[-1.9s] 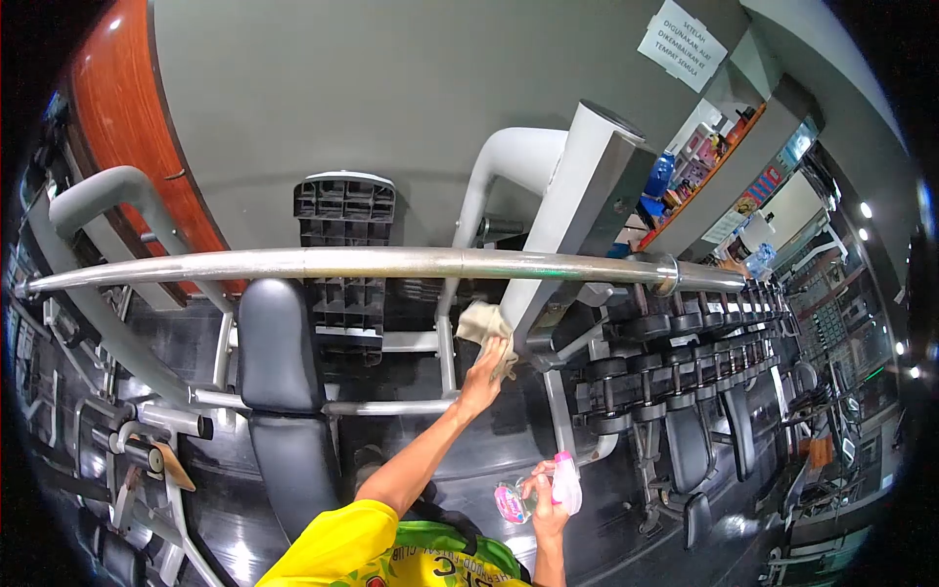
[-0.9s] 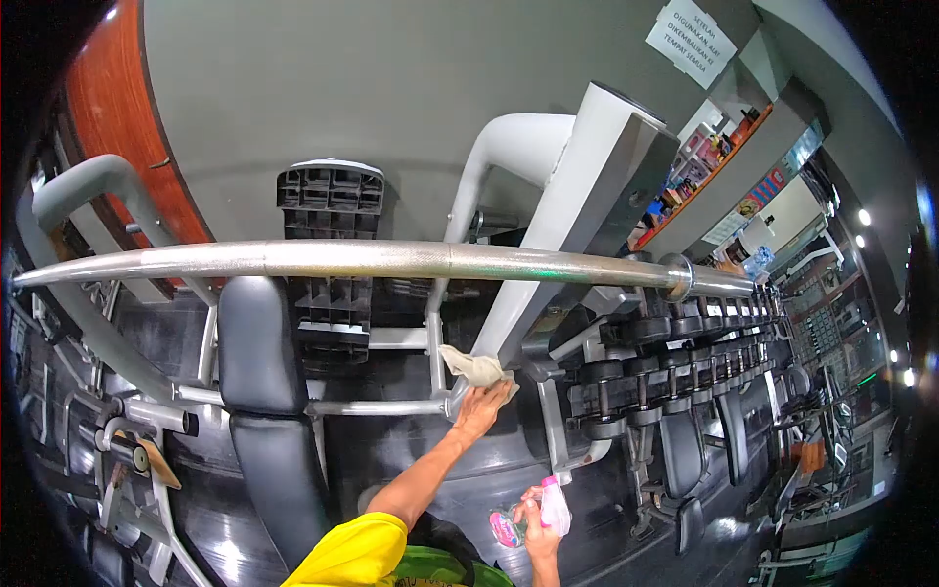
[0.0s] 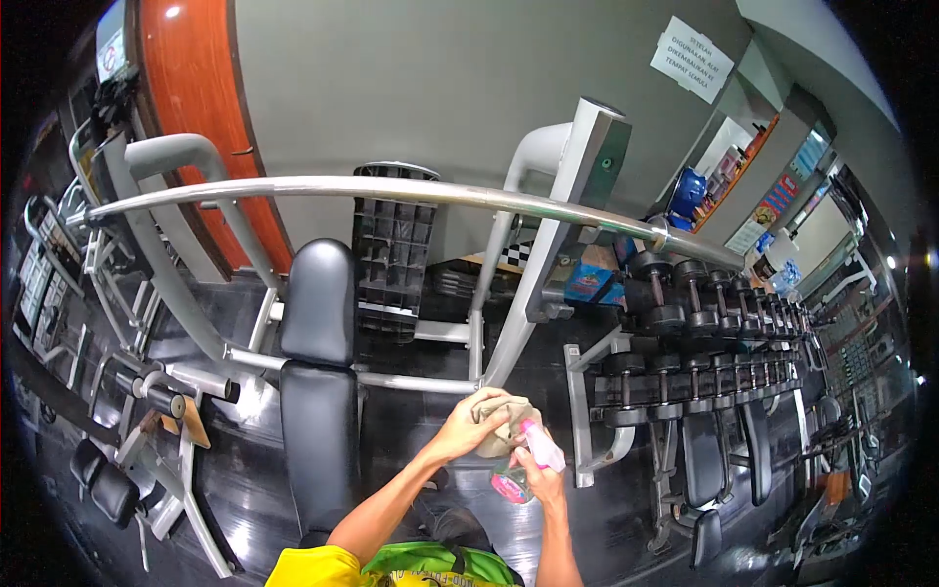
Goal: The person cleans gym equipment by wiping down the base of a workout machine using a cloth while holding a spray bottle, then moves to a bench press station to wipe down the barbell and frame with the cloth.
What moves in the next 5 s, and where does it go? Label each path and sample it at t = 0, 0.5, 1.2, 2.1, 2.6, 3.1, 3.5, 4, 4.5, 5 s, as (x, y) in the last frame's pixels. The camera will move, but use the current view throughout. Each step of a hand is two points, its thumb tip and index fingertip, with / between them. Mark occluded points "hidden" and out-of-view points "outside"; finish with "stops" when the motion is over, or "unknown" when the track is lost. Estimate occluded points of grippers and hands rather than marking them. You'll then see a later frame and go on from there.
beige cleaning cloth: (502, 421) (479, 407) (412, 423) (506, 290) (512, 326) (500, 283) (503, 313) (539, 195) (544, 186) (493, 338)
pink and white spray bottle: (530, 459) (535, 451) (505, 423) (496, 431) (502, 430) (508, 429) (511, 433) (510, 429) (514, 434) (501, 441)
left hand: (508, 414)/(510, 399) (471, 392)/(473, 375) (404, 415)/(409, 408) (509, 311)/(508, 295) (508, 357)/(521, 335) (497, 281)/(500, 275) (502, 334)/(508, 313) (543, 191)/(552, 187) (545, 187)/(549, 179) (504, 344)/(501, 331)
right hand: (516, 450)/(515, 435) (530, 434)/(534, 417) (500, 402)/(506, 408) (490, 415)/(495, 416) unknown

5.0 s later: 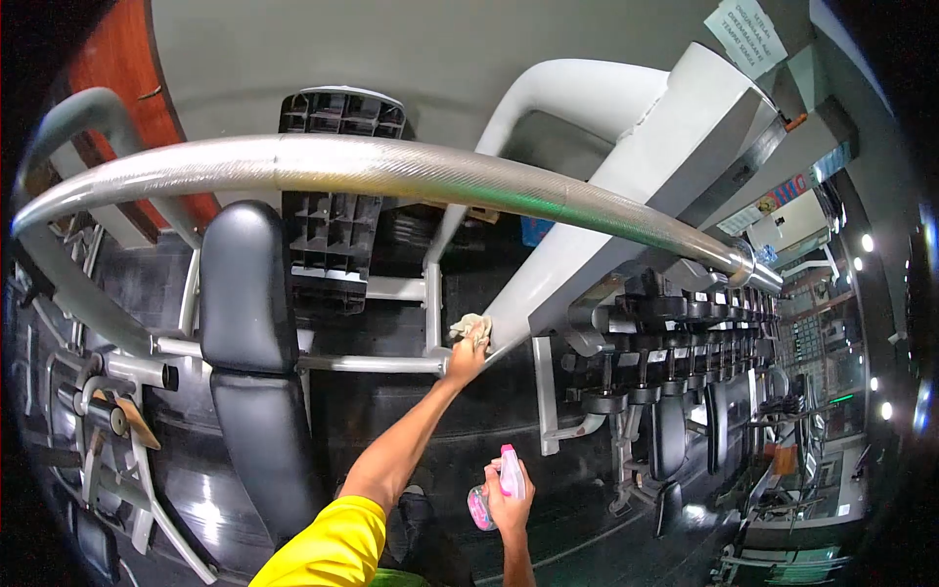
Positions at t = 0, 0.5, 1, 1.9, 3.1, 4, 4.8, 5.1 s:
beige cleaning cloth: (471, 330) (491, 351) (504, 326) (477, 317) (489, 331) (498, 316) (559, 501) (599, 521)
pink and white spray bottle: (499, 487) (522, 492) (539, 496) (530, 486) (536, 496) (534, 500) (575, 527) (600, 541)
left hand: (485, 339)/(480, 320) (493, 391)/(513, 362) (514, 373)/(530, 341) (484, 321)/(486, 306) (512, 374)/(513, 350) (514, 348)/(513, 327) (571, 498)/(572, 479) (604, 538)/(606, 500)
right hand: (489, 470)/(493, 466) (511, 477)/(515, 473) (528, 482)/(531, 478) (519, 472)/(522, 470) (526, 483)/(529, 479) (524, 488)/(527, 485) (556, 533)/(555, 512) (590, 539)/(595, 517)

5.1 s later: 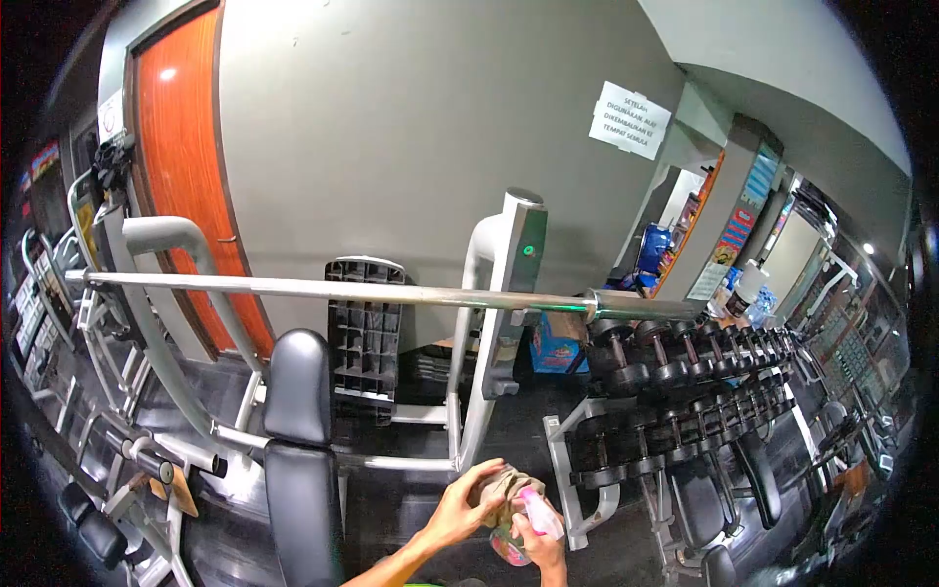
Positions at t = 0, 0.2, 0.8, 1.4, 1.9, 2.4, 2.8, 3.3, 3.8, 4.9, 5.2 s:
beige cleaning cloth: (508, 492) (514, 483) (464, 445) (451, 417) (538, 298) (526, 222) (530, 220) (500, 183) (538, 243) (591, 230) (493, 178)
pink and white spray bottle: (525, 522) (533, 518) (465, 496) (376, 440) (395, 384) (416, 362) (431, 370) (424, 358) (440, 377) (422, 382) (412, 379)
left hand: (504, 496)/(499, 463) (510, 552)/(513, 502) (459, 526)/(456, 474) (398, 462)/(395, 417) (404, 408)/(414, 360) (429, 388)/(428, 360) (443, 394)/(447, 368) (440, 380)/(444, 357) (455, 394)/(465, 377) (441, 398)/(445, 382) (435, 394)/(438, 375)
right hand: (513, 518)/(516, 500) (515, 512)/(529, 490) (419, 495)/(467, 460) (412, 477)/(465, 433) (558, 298)/(578, 275) (515, 244)/(546, 203) (526, 229)/(539, 195) (517, 186)/(505, 179) (556, 267)/(545, 225) (591, 227)/(595, 224) (512, 185)/(510, 185)

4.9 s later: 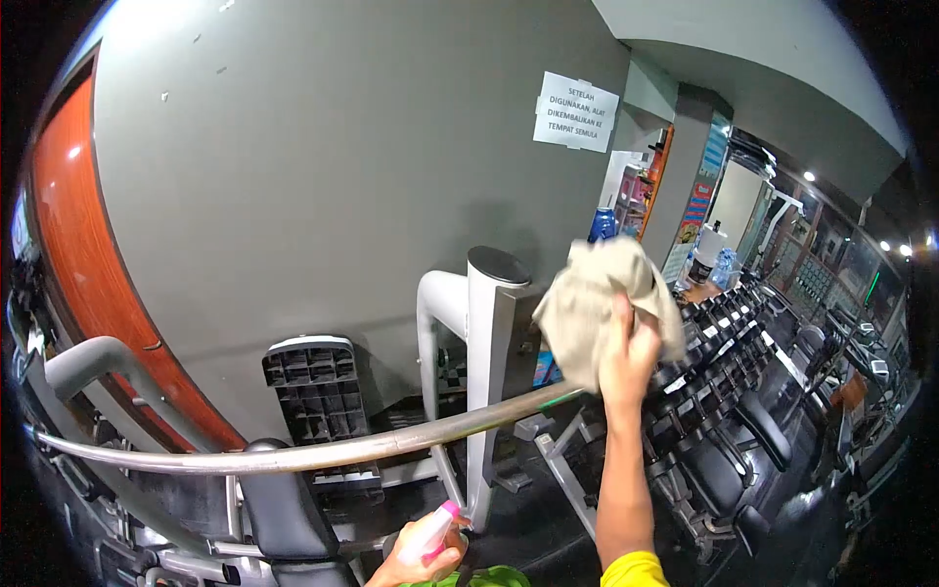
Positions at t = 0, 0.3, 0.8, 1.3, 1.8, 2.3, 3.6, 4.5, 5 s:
beige cleaning cloth: (605, 305) (443, 241) (498, 307) (522, 393) (488, 332) (509, 296) (514, 400) (533, 410) (475, 432)
pink and white spray bottle: (433, 537) (422, 540) (409, 528) (428, 529) (422, 537) (428, 539) (427, 538) (413, 534) (384, 532)
left hand: (464, 553)/(458, 524) (458, 555)/(447, 522) (447, 539)/(436, 515) (460, 543)/(452, 520) (456, 548)/(446, 524) (459, 547)/(452, 529) (461, 549)/(455, 523) (452, 547)/(445, 525) (417, 554)/(421, 528)
right hand: (607, 304)/(605, 291) (473, 247)/(467, 243) (538, 340)/(516, 299) (548, 409)/(548, 400) (484, 378)/(476, 361) (549, 299)/(523, 274) (529, 421)/(522, 396) (558, 413)/(548, 396) (494, 444)/(483, 424)

